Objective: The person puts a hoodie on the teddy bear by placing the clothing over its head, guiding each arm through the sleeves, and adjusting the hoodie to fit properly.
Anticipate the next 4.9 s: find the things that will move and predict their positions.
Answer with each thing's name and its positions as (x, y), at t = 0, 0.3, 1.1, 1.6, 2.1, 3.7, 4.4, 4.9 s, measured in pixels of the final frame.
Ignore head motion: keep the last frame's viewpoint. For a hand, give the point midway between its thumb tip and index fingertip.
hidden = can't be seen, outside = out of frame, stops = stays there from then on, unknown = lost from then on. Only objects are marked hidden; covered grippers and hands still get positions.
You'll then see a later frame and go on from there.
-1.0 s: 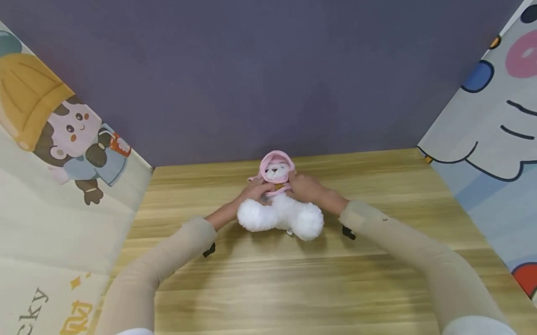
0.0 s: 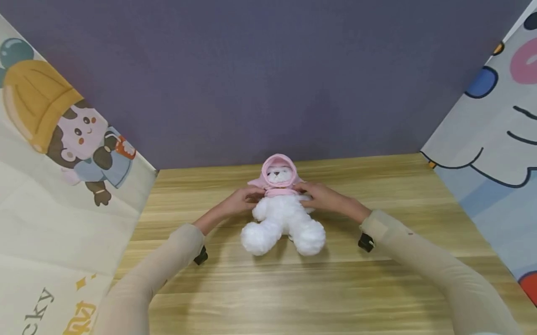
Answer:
white plush teddy bear: (283, 208) (282, 210) (282, 213) (282, 213) (281, 214) (294, 211) (294, 204) (293, 217)
small pink hoodie: (279, 187) (278, 189) (280, 190) (280, 190) (280, 190) (265, 167) (278, 163) (288, 174)
left hand: (264, 200) (266, 206) (262, 204) (266, 210) (262, 210) (284, 189) (285, 197) (285, 210)
right hand: (298, 197) (298, 198) (305, 190) (301, 185) (313, 180) (272, 174) (305, 163) (311, 180)

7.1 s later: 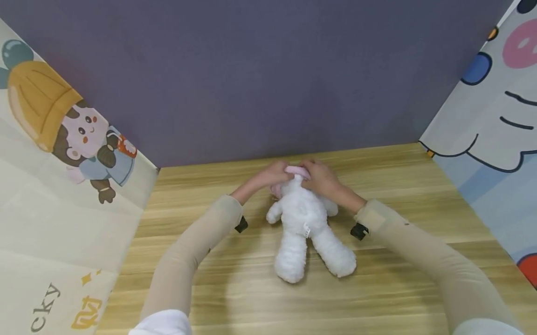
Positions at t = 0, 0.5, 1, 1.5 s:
white plush teddy bear: (303, 215) (301, 215) (296, 206) (301, 188)
small pink hoodie: (295, 173) (298, 174) (293, 171) (292, 158)
left hand: (293, 173) (299, 176) (290, 176) (288, 164)
right hand: (304, 174) (303, 172) (300, 171) (301, 157)

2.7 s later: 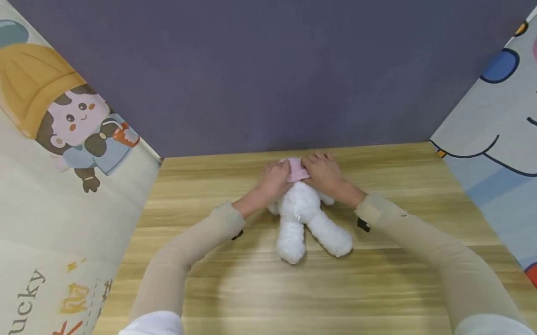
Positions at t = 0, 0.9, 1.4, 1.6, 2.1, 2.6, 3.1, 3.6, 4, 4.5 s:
white plush teddy bear: (300, 204) (301, 205) (300, 214) (306, 197) (313, 180) (311, 176) (308, 172) (305, 174) stops
small pink hoodie: (296, 170) (299, 174) (295, 184) (298, 169) (308, 157) (303, 153) stops
left hand: (292, 175) (293, 183) (289, 170) (293, 164) (303, 151) (298, 145) (297, 145) (297, 143) (297, 147) (294, 148)
right hand: (306, 173) (316, 185) (302, 168) (302, 155) (315, 149) (309, 144) (310, 145) (311, 145) (316, 145) (308, 145)

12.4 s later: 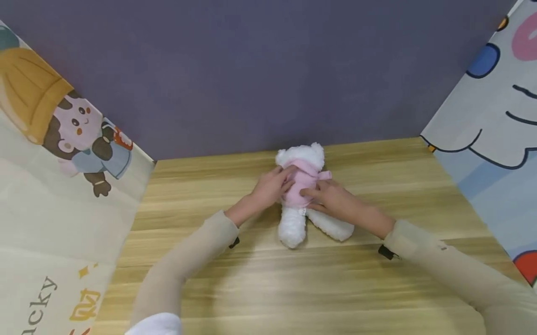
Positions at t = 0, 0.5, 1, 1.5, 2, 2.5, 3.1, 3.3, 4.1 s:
white plush teddy bear: (302, 193) (304, 192) (308, 183) (305, 179) (305, 181) (307, 181) (300, 183) (302, 188) (300, 197)
small pink hoodie: (301, 183) (301, 181) (305, 173) (302, 170) (303, 171) (304, 172) (297, 172) (300, 169) (301, 176)
left hand: (299, 176) (292, 197) (298, 191) (288, 183) (287, 188) (293, 190) (283, 174) (284, 168) (286, 184)
right hand: (309, 203) (320, 196) (329, 187) (325, 183) (326, 186) (325, 190) (314, 179) (315, 180) unknown

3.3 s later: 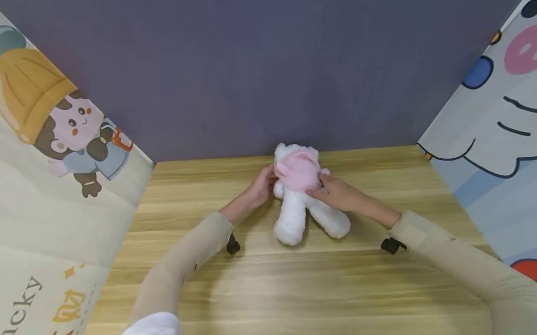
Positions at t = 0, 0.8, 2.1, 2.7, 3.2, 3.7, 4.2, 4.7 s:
white plush teddy bear: (300, 192) (297, 201) (308, 175) (308, 173) (316, 174) (320, 174) (322, 172) (327, 164)
small pink hoodie: (299, 172) (299, 180) (306, 162) (308, 166) (310, 162) (311, 163) (305, 160) (306, 154)
left hand: (283, 171) (284, 187) (299, 170) (302, 174) (297, 167) (304, 170) (302, 168) (314, 163)

